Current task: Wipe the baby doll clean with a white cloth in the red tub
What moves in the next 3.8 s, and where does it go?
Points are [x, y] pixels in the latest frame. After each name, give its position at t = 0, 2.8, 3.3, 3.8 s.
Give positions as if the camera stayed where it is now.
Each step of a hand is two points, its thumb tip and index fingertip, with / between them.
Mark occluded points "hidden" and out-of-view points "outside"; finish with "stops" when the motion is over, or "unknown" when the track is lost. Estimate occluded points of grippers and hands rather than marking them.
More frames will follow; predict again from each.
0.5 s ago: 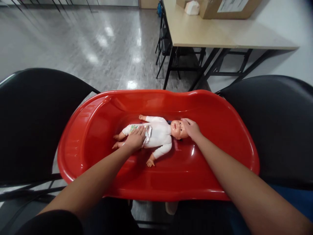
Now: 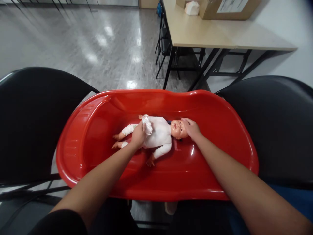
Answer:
white cloth with green print: hidden [146, 134] [146, 139] [137, 143]

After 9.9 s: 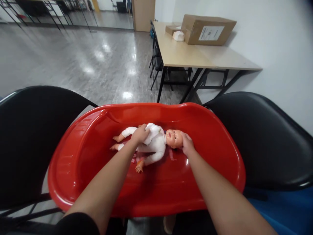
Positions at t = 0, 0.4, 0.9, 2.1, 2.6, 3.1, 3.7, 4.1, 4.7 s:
white cloth with green print: [151, 133] [150, 137] [151, 134] [146, 127] [142, 127] [143, 127] [167, 156] [162, 156] [155, 159]
left hand: [149, 129]/[148, 128] [146, 135]/[146, 133] [151, 134]/[154, 132] [147, 131]/[151, 131] [143, 131]/[146, 133] [145, 130]/[143, 128] [169, 166]/[172, 161] [160, 164]/[166, 162] [151, 171]/[159, 168]

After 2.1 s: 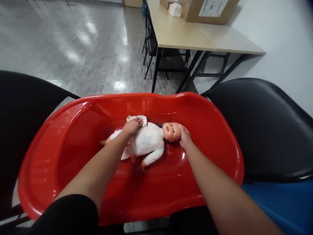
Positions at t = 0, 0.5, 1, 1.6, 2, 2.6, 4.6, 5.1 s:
white cloth with green print: [138, 121] [134, 121] [135, 121] [163, 152] [156, 152] [150, 156] [122, 181] [122, 181]
left hand: [140, 126]/[145, 125] [136, 126]/[139, 127] [138, 125]/[136, 122] [164, 162]/[167, 155] [155, 159]/[161, 157] [146, 167]/[154, 163] unknown

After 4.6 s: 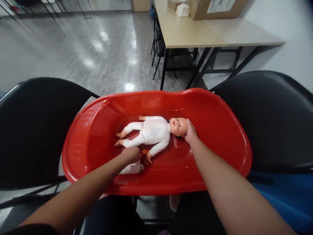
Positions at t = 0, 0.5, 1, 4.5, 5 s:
baby doll with white body: [156, 131] [155, 129] [155, 129] [160, 139] [158, 136]

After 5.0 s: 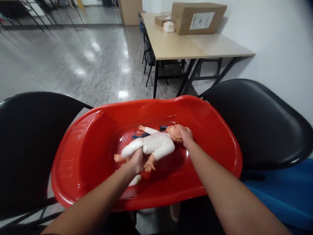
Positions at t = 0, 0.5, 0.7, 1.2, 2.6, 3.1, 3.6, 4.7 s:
white cloth with green print: [134, 180] [134, 180] [134, 180] [134, 180] [151, 160] [163, 146] [166, 129] [166, 133]
baby doll with white body: [155, 143] [153, 138] [153, 136] [154, 136] hidden hidden hidden [153, 131]

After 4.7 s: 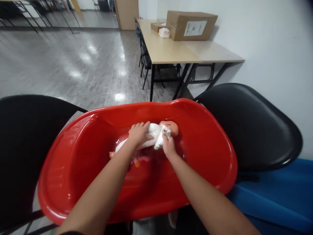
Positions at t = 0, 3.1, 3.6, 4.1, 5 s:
white cloth with green print: [162, 136] [177, 128] hidden hidden [165, 136]
left hand: [152, 137]/[149, 123] [149, 145]/[149, 135] [149, 144]/[150, 134] [148, 142]/[148, 131] [147, 142]/[147, 131]
right hand: [163, 134]/[162, 132] [176, 120]/[175, 122] unknown

